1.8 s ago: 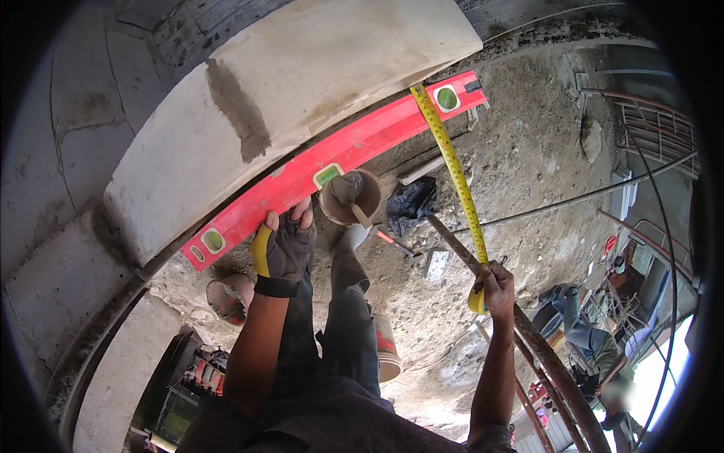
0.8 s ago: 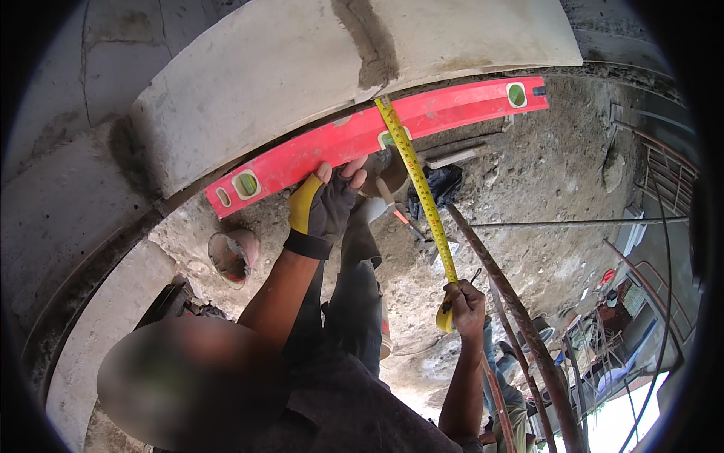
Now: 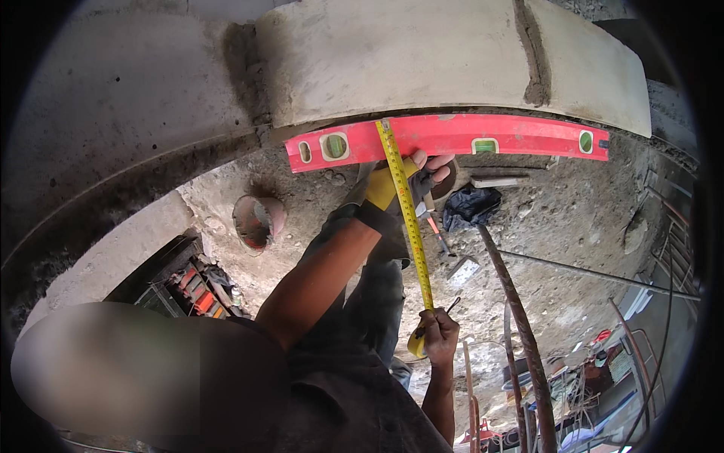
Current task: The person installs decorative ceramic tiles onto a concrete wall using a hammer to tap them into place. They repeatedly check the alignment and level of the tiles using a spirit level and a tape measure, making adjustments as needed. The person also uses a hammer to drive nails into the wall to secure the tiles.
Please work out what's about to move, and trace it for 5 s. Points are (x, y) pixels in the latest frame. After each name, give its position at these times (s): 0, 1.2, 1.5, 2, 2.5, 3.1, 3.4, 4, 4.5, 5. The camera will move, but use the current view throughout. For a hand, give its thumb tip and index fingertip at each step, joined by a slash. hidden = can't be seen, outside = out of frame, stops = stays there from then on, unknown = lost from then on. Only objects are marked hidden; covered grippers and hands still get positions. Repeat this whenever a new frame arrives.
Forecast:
yellow tape measure: (417, 342) (407, 359) (415, 363) (375, 348) (358, 339) (356, 334) (379, 353) (448, 331) (444, 328) (455, 329)
left hand: (419, 153)/(430, 145) (423, 153)/(431, 141) (424, 152)/(429, 137) (431, 155)/(438, 133) (434, 162)/(441, 130) (433, 161)/(442, 133) (424, 150)/(433, 130) (422, 153)/(425, 129) stops
right hand: (429, 315)/(421, 320) (417, 333)/(409, 336) (427, 339)/(419, 341) (388, 323)/(382, 326) (375, 315)/(368, 319) (374, 311)/(367, 314) (400, 330)/(391, 334) (466, 305)/(458, 308) (462, 302)/(454, 306) (473, 305)/(466, 308)

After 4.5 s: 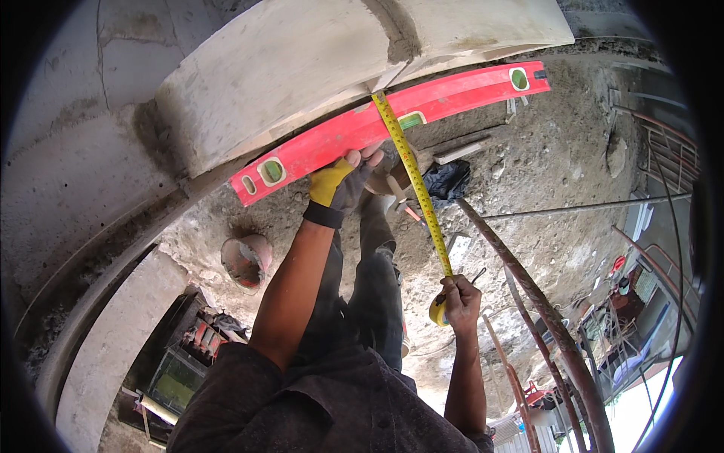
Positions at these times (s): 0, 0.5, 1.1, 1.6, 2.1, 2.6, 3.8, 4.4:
red spirit level: (393, 113) (409, 100) (397, 87) (491, 93) (470, 92) (472, 90) outside (469, 362)
yellow tape measure: (439, 310) (450, 309) (453, 306) (492, 285) (506, 279) (509, 279) hidden hidden
left hand: (355, 152)/(354, 128) (354, 153)/(353, 126) (354, 153)/(354, 129) (344, 155)/(342, 126) (337, 157)/(337, 129) (337, 157)/(342, 131) (407, 252)/(404, 251) (385, 244)/(375, 239)
right hand: (448, 280)/(442, 286) (461, 280)/(455, 284) (463, 276)/(457, 282) (508, 257)/(500, 260) (520, 250)/(513, 254) (522, 248)/(517, 260) (437, 319)/(453, 310) (396, 307)/(401, 302)

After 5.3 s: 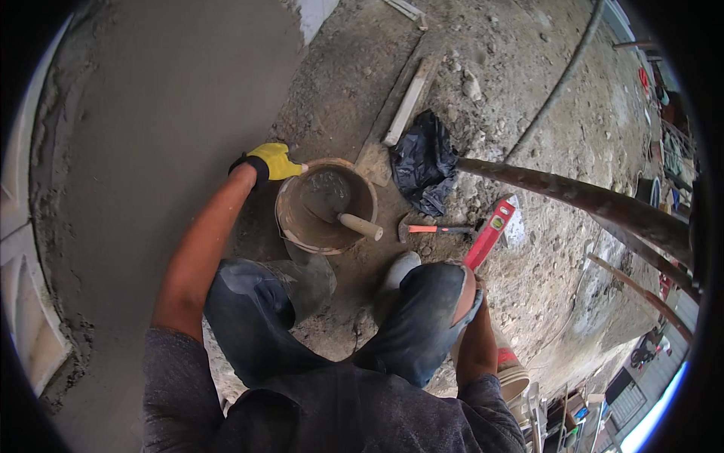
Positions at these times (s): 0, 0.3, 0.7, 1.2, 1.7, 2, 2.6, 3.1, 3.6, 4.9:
red spirit level: (484, 243) (492, 222) (505, 245) (507, 230) stops
orange-handled claw hammer: (428, 229) (428, 229) (437, 216) (460, 184) (523, 86) outside outside outside outside (370, 38)
brown mortar bucket with trowel: (327, 206) (325, 204) (363, 85) (377, 75) (385, 76) stops
left hand: (299, 165)/(285, 144) (308, 175)/(297, 162) (323, 89)/(313, 92) (373, 109)/(348, 92) unknown
right hand: (466, 270)/(462, 272) (470, 263)/(473, 261) (459, 214)/(459, 204) (436, 229)/(444, 221) (429, 87)/(417, 89) outside unknown

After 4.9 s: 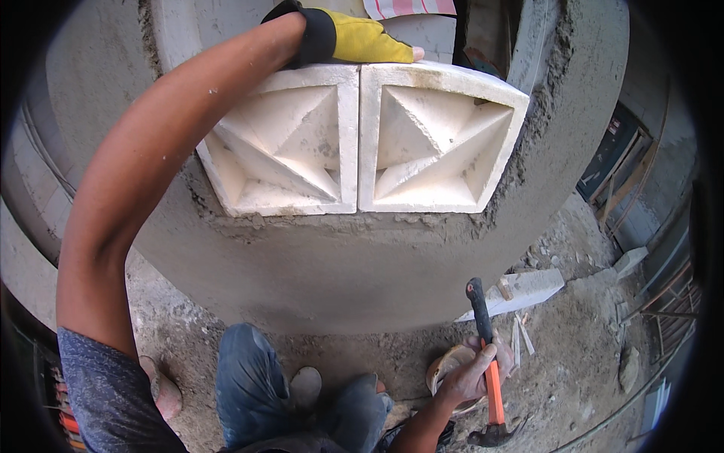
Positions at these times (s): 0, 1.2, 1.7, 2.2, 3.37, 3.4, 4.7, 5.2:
orange-handled claw hammer: (492, 379) (394, 426) (390, 424) (407, 417) (371, 436) (371, 437) (386, 440) (393, 440)
left hand: (422, 65)/(387, 62) (398, 50)/(378, 45) (381, 43)/(383, 34) (68, 300)/(58, 276) (219, 260)/(220, 263) (225, 261)/(225, 264) (233, 263)/(232, 262) (218, 259)/(221, 258)
right hand: (491, 348)/(494, 342) (386, 439)/(392, 438) (385, 438)/(393, 436) (402, 429)/(407, 427) (359, 442)/(366, 435) (363, 444)/(371, 437) (378, 450)/(388, 442) outside/(394, 444)

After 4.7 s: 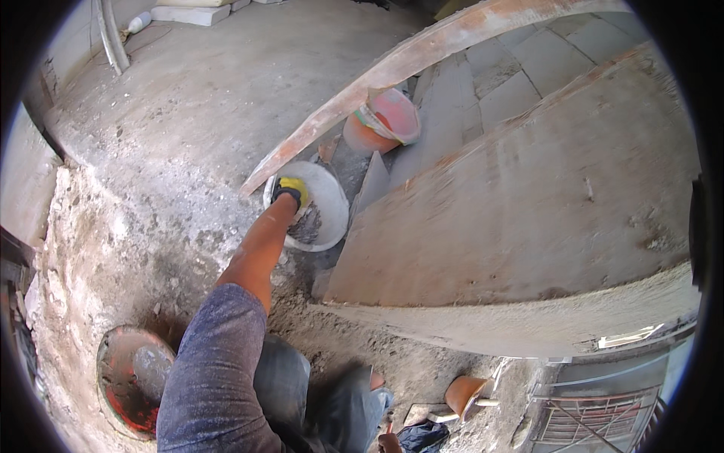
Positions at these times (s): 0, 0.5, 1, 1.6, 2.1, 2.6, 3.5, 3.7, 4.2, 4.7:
orange-handled claw hammer: (388, 427) (389, 427) (389, 427) (436, 415) outside hidden (628, 396) (654, 397) hidden (625, 311)
bunch of nails: hidden hidden hidden hidden hidden hidden (618, 409) (601, 383) hidden hidden
left hand: (308, 190)/(300, 185) (313, 190)/(311, 186) (306, 192)/(299, 186) (338, 172)/(330, 164) outside unknown
right hand: (380, 435)/(389, 429) (377, 440)/(389, 430) (380, 440)/(378, 443) (394, 436)/(397, 432) outside unknown

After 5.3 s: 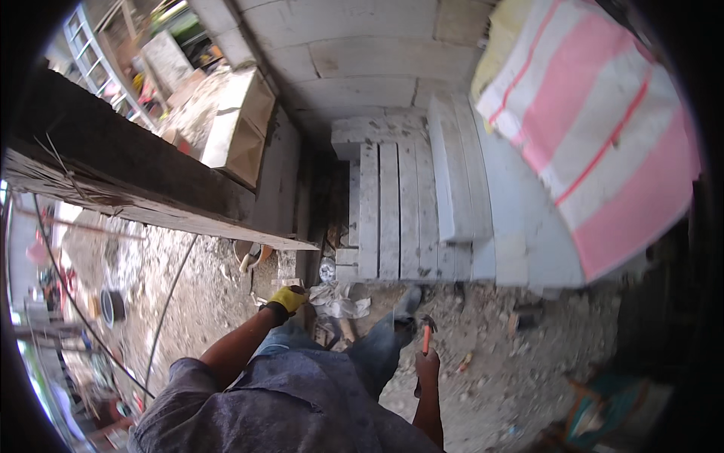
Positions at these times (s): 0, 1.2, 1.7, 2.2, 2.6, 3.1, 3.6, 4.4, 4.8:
orange-handled claw hammer: (427, 340) (352, 171) (341, 176) (328, 170) (309, 162) (275, 165) (286, 146) (278, 139) (273, 141)
bunch of nails: hidden (267, 172) (278, 183) (280, 179) (282, 180) (276, 170) (270, 160) (263, 153) (262, 156)
left hand: (304, 301)/(304, 301) (265, 177)/(265, 174) (255, 179)/(254, 173) (257, 177)/(257, 176) (259, 179)/(260, 178) (265, 181)/(266, 176) (270, 165)/(272, 165) (256, 164)/(257, 162) (256, 165)/(257, 162)
right hand: (414, 353)/(416, 355) (352, 181)/(352, 181) (343, 188)/(341, 184) (330, 182)/(329, 178) (299, 178)/(305, 178) (270, 172)/(266, 168) (279, 159)/(278, 157) (269, 152)/(268, 151) (264, 154)/(264, 152)

